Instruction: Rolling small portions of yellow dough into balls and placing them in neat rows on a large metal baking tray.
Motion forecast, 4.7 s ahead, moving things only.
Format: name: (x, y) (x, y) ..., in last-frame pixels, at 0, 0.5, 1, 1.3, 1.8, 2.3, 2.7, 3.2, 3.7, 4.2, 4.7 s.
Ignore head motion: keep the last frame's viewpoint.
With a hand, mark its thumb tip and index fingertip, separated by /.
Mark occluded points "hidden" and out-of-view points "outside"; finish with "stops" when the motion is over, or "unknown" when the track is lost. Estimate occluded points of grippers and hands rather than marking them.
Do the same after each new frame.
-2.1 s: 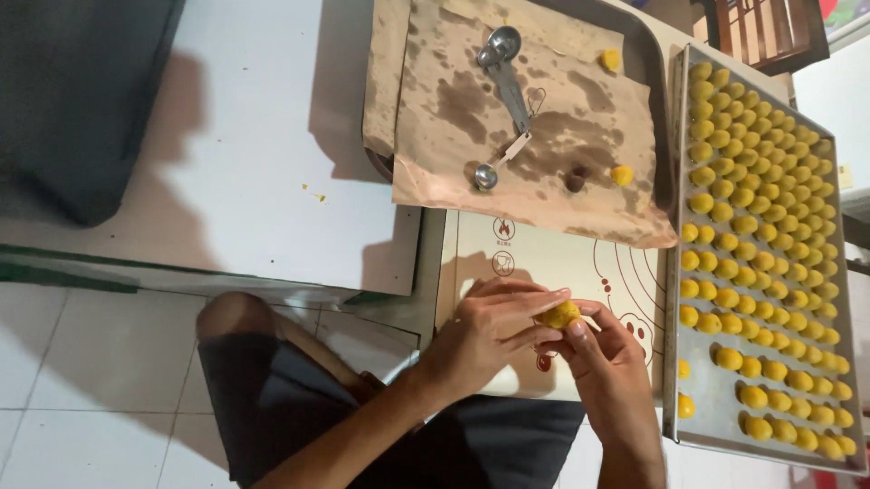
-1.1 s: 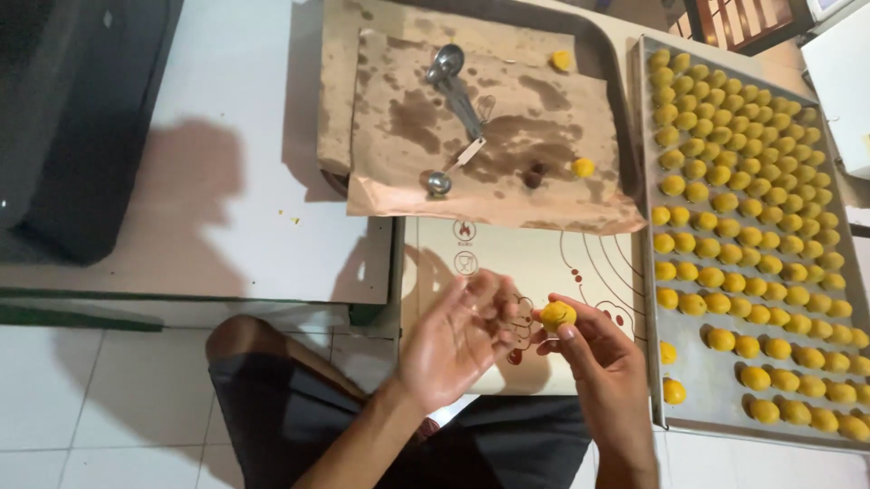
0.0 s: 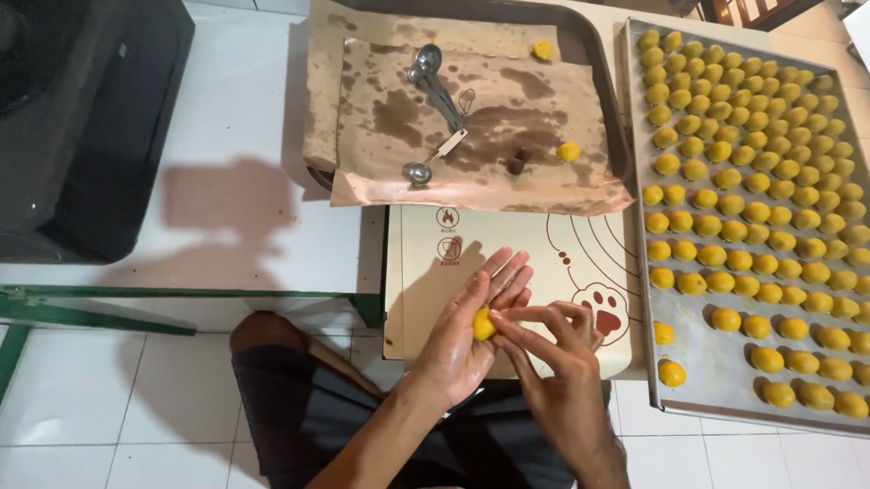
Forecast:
yellow dough ball: (484, 325) (490, 328) (483, 332) (498, 306) (488, 317) (485, 320) (490, 320) (489, 325) (490, 326) (495, 324) (490, 331)
left hand: (481, 274)/(509, 252) (485, 282)/(523, 260) (482, 297)/(525, 263) (469, 275)/(531, 264) (481, 287)/(523, 266) (480, 283)/(523, 266) (489, 291)/(520, 270) (471, 280)/(526, 270) (486, 286)/(525, 269) (468, 281)/(522, 267) (472, 270)/(538, 271)
right hand: (495, 352)/(488, 319) (487, 354)/(487, 312) (481, 362)/(486, 321) (499, 334)/(507, 292) (499, 340)/(495, 311) (488, 337)/(486, 307) (489, 341)/(489, 312) (487, 334)/(489, 312) (488, 355)/(488, 308) (485, 339)/(487, 316) (491, 364)/(490, 313)

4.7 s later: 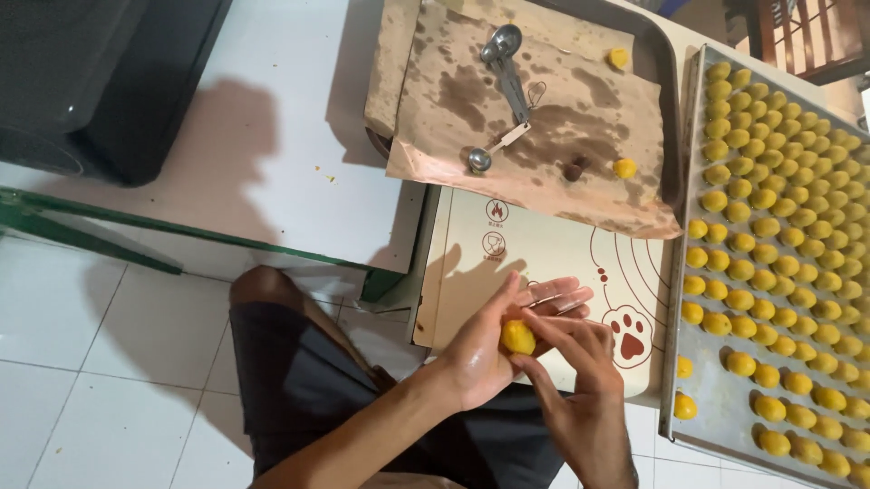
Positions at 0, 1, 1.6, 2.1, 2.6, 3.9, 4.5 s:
yellow dough ball: (518, 337) (525, 352) (519, 348) (521, 346) (516, 358) (519, 338) (524, 355)
left hand: (513, 272)/(575, 286) (552, 300)/(589, 289) (516, 272)/(581, 280) (523, 275)/(583, 286) (521, 280)/(586, 309) (506, 266)/(566, 275) (539, 284)/(593, 298)
right hand: (512, 369)/(522, 319) (527, 370)/(539, 347) (497, 382)/(524, 333) (526, 382)/(524, 330) (515, 389)/(512, 350) (510, 393)/(501, 357) (524, 379)/(539, 367)

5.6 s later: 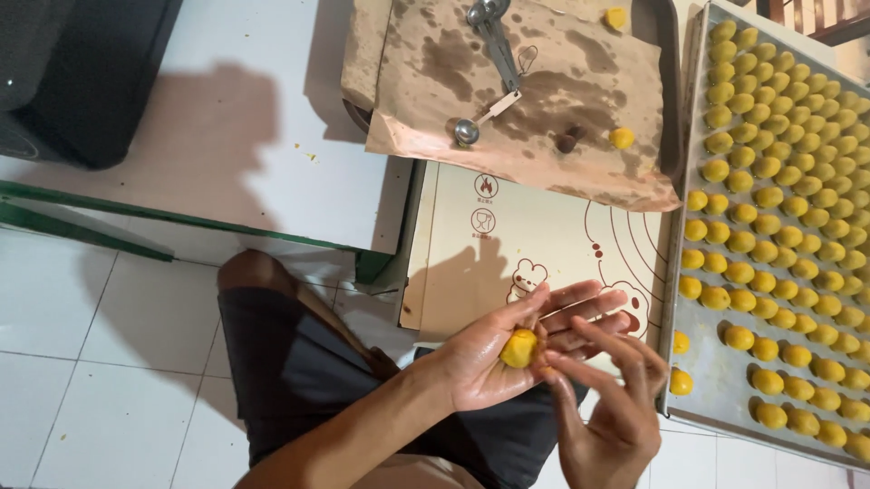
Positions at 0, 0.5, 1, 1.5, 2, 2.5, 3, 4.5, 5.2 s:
yellow dough ball: (519, 349) (516, 355) (518, 347) (522, 350) (551, 342) (570, 342) (567, 340) (563, 338) (562, 328)
left hand: (546, 281)/(600, 290) (551, 286)/(612, 305) (543, 279)/(602, 287) (537, 273)/(602, 290) (532, 291)/(573, 286) (562, 356)/(558, 343) (565, 345)/(569, 323) (558, 353)/(573, 330) (562, 336)/(579, 321)
right hand: (534, 371)/(545, 365) (524, 368)/(529, 354) (529, 384)/(532, 373) (517, 379)/(530, 350) (539, 365)/(571, 327) (551, 367)/(593, 324) (555, 369)/(597, 324) (569, 344)/(558, 323) (570, 331)/(546, 302)

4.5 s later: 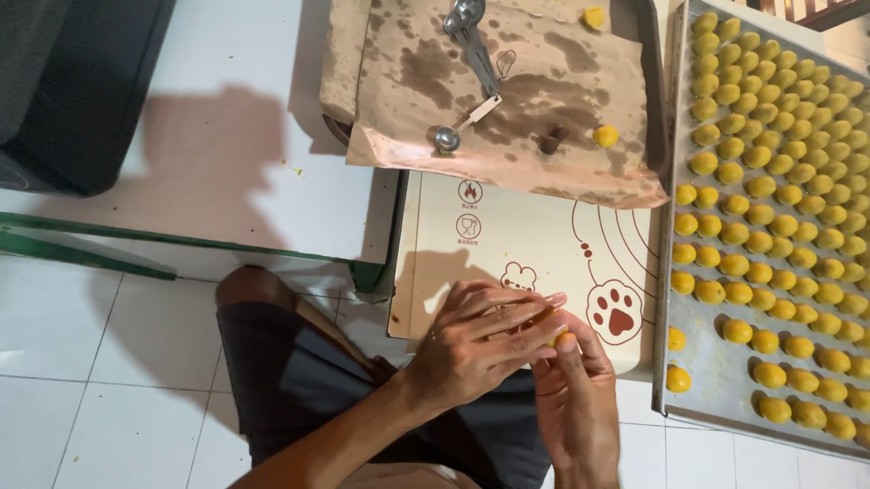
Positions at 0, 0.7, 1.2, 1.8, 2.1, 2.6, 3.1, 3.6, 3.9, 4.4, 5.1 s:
yellow dough ball: (557, 334) (555, 324) (554, 317) (549, 356) (545, 365) (556, 320) (536, 326) (515, 333) (500, 337) (504, 324) (528, 316)
left hand: (551, 350)/(564, 326) (553, 333)/(569, 317) (554, 341)/(560, 308) (544, 377)/(563, 351) (534, 372)/(565, 351) (495, 274)/(538, 235) (505, 239)/(569, 250) (517, 261)/(556, 261) (488, 230)/(549, 219) (510, 240)/(552, 217) (521, 250)/(559, 246)
right hand: (565, 340)/(554, 320) (564, 328)/(541, 300) (565, 333)/(549, 298) (552, 364)/(542, 319) (540, 376)/(542, 317) (537, 337)/(553, 289) (513, 257)/(528, 190) (538, 274)/(565, 199) (521, 372)/(513, 270) (498, 304)/(523, 260) (560, 337)/(543, 241)

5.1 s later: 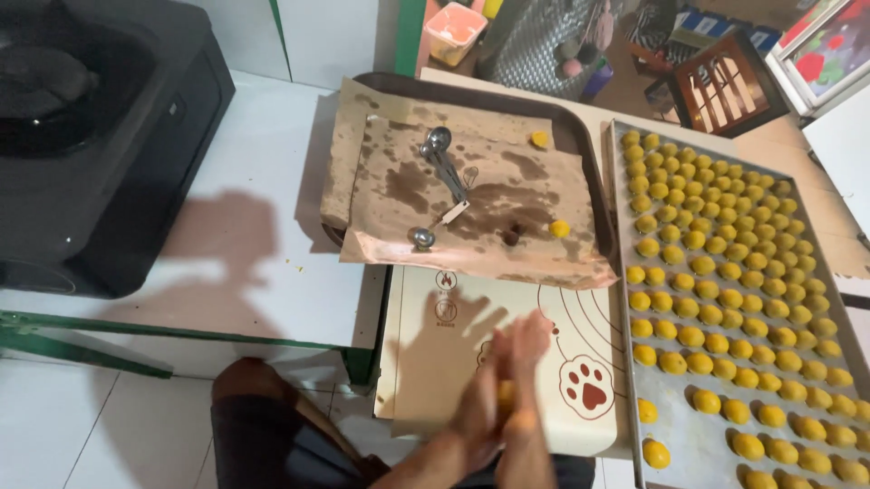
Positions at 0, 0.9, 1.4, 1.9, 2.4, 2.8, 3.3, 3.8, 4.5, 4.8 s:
yellow dough ball: (506, 395) (525, 402) (495, 441) (489, 454) (500, 455) (503, 458) (507, 442) (529, 431) (506, 451) (538, 448)
left hand: (494, 334)/(534, 330) (523, 348)/(547, 324) (503, 361)/(541, 345) (509, 355)/(536, 333) (499, 352)/(535, 322) (507, 356)/(552, 335) (496, 353)/(531, 320) (512, 367)/(551, 348) (479, 347)/(546, 325) (519, 381)/(574, 363)
right hand: (525, 408)/(512, 325) (586, 431)/(541, 331) (487, 392)/(507, 371) (508, 414)/(518, 388) (495, 459)/(512, 415) (512, 427)/(534, 401) outside/(523, 401) (549, 484)/(551, 389) (534, 424)/(541, 406) (548, 396)/(573, 378)

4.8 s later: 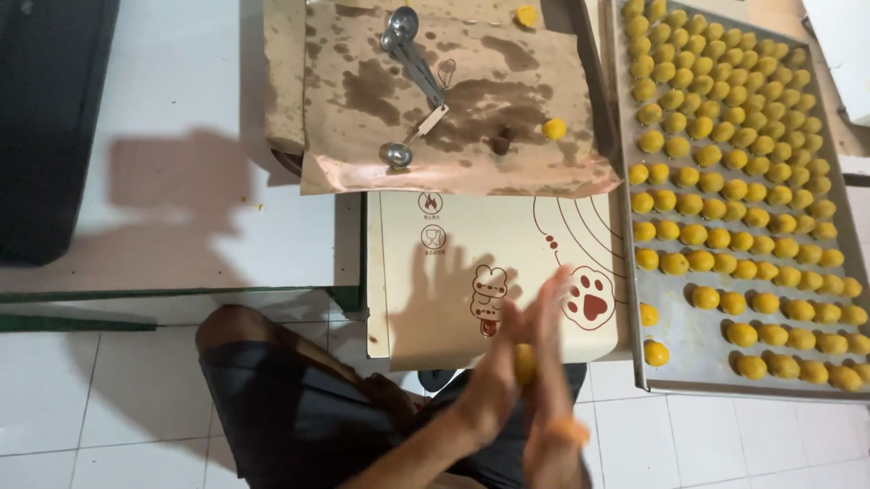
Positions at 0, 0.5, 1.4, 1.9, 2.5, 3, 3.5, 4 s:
yellow dough ball: (525, 361) (477, 357) (543, 367) (543, 372) (544, 381) (547, 379) (539, 384) (539, 387)
left hand: (507, 302)/(564, 276) (448, 276)/(510, 241) (534, 381)/(536, 359) (527, 386)/(545, 367) (546, 399)/(556, 387) (548, 413)/(560, 375) (533, 398)/(553, 374) (546, 407)/(556, 398)
right hand: (534, 309)/(556, 286) (517, 458)/(477, 334) (552, 380)/(518, 343) (556, 385)/(521, 343) (556, 396)/(516, 361) (558, 397)/(518, 353) (554, 400)/(514, 363) (549, 405)/(511, 378)

